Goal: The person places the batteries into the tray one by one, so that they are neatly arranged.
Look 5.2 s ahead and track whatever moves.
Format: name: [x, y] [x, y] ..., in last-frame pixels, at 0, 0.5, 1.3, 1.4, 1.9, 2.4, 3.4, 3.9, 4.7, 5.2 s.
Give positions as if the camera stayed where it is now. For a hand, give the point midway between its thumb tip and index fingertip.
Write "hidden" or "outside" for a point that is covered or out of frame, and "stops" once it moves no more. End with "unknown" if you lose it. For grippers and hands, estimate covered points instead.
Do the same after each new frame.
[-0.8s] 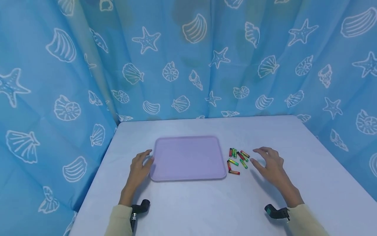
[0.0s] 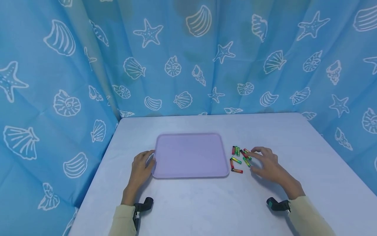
green battery: [247, 162] [247, 162] [242, 156] [240, 155] [228, 151] [216, 151] [193, 150] [184, 150] [174, 152] [170, 152]
right hand: [249, 159] [247, 160] [243, 155] [241, 154] [229, 151] [218, 151] [196, 150] [186, 150] [177, 152] [172, 152]

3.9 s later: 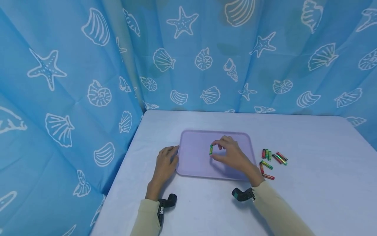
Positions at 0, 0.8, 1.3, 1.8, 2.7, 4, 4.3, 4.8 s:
green battery: [211, 149] [200, 151] [195, 150] [190, 150] [184, 149] stops
right hand: [213, 150] [202, 151] [198, 151] [193, 150] [186, 149] [188, 148] [197, 149] [216, 152]

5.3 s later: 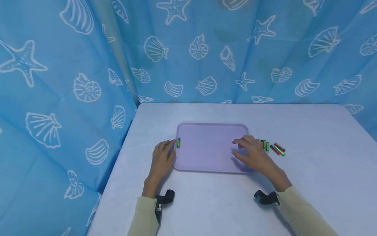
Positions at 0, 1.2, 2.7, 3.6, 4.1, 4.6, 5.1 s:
green battery: [265, 157] [265, 157] [263, 155] [233, 146] [219, 145] [209, 144] [202, 142]
right hand: [234, 148] [265, 155] [263, 154] [234, 147] [220, 145] [210, 144] [204, 143]

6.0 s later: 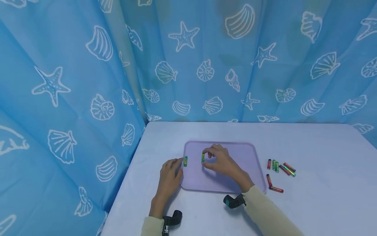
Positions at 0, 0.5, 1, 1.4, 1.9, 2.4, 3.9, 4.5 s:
green battery: [203, 157] [196, 159] [192, 160] stops
right hand: [205, 158] [198, 159] [194, 160] [193, 160] [193, 159] [211, 159] [276, 165] [276, 166]

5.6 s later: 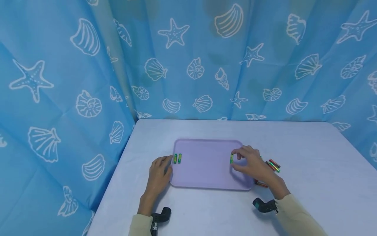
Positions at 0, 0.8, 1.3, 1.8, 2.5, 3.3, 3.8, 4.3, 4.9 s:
green battery: [232, 159] [207, 158] [200, 157] [194, 158] [187, 157] [185, 157] stops
right hand: [233, 159] [208, 158] [201, 158] [195, 158] [189, 158] [187, 157] [188, 156] [210, 156] [240, 159]

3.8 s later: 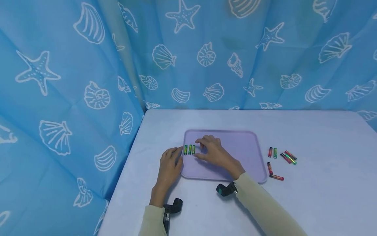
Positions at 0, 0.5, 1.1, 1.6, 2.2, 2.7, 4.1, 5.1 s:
green battery: [275, 153] [275, 153] [275, 153] [275, 153] [276, 153] [273, 152] [229, 153] [209, 149]
right hand: [199, 148] [222, 149] [254, 152] [273, 152] [275, 153] [272, 153] [230, 154] [210, 150]

